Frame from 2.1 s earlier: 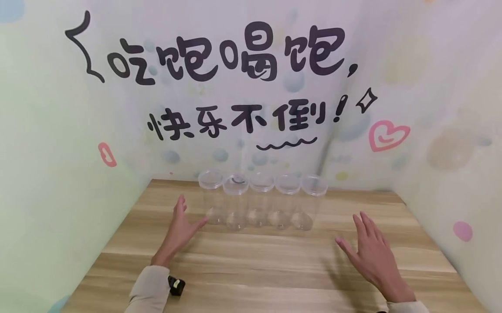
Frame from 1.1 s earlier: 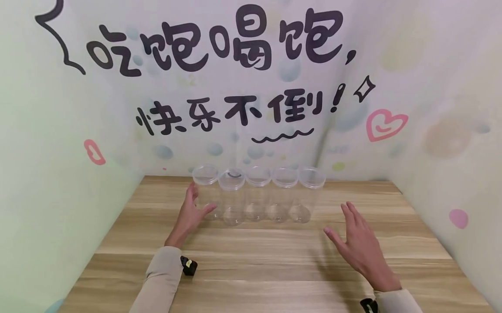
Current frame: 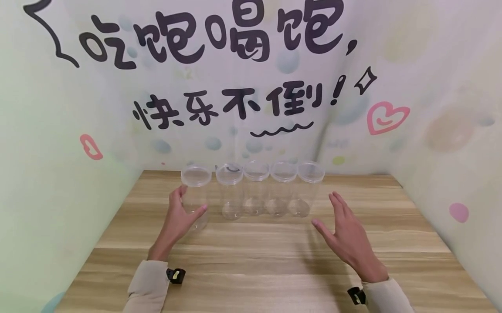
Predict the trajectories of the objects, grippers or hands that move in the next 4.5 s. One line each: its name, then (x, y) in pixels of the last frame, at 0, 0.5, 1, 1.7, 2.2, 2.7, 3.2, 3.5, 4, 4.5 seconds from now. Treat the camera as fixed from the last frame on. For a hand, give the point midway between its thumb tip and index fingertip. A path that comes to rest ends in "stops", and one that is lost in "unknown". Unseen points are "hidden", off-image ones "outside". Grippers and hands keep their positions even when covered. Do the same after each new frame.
clear plastic jar: (196, 203) (206, 200) (237, 202) (258, 201) (258, 202) stops
clear round plastic lid: (196, 176) (209, 179) (246, 188) (274, 192) (278, 195) stops
left hand: (195, 196) (209, 197) (236, 204) (257, 204) (258, 205) stops
right hand: (321, 208) (318, 207) (304, 205) (283, 198) (278, 196) stops

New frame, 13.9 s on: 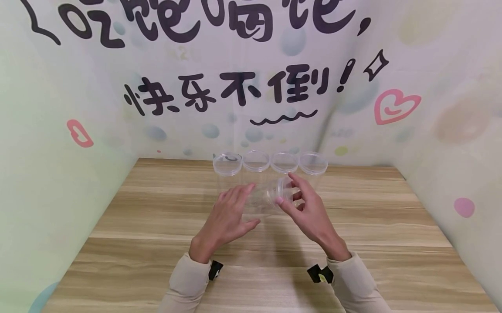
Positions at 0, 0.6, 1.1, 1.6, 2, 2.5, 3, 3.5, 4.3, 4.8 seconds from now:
clear plastic jar: (255, 200) (254, 199) (248, 195) (219, 184) (193, 175) (185, 173) (183, 179) (187, 183) stops
clear round plastic lid: (285, 191) (288, 189) (295, 190) (294, 197) (290, 204) (286, 214) (278, 232) stops
left hand: (256, 203) (255, 202) (249, 197) (220, 182) (194, 173) (185, 172) (183, 174) (185, 176) (186, 182) (176, 169)
right hand: (282, 187) (286, 184) (291, 186) (291, 192) (289, 202) (285, 214) (278, 228) (281, 230) stops

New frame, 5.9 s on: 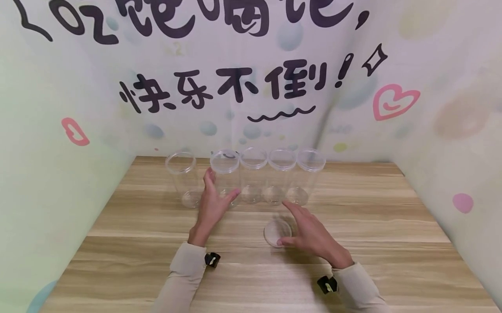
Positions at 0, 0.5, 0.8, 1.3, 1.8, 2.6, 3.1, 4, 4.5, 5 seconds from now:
clear plastic jar: (227, 184) (225, 186) (226, 189) (232, 191) (247, 196) (254, 201) stops
clear round plastic lid: (224, 161) (224, 162) (226, 164) (239, 172) (261, 183) (273, 191) stops
left hand: (224, 178) (222, 178) (223, 180) (232, 185) (250, 194) (258, 200) stops
right hand: (279, 221) (279, 219) (278, 217) (278, 203) (276, 194) (270, 192) (272, 193) (277, 188) (273, 192) (274, 192)

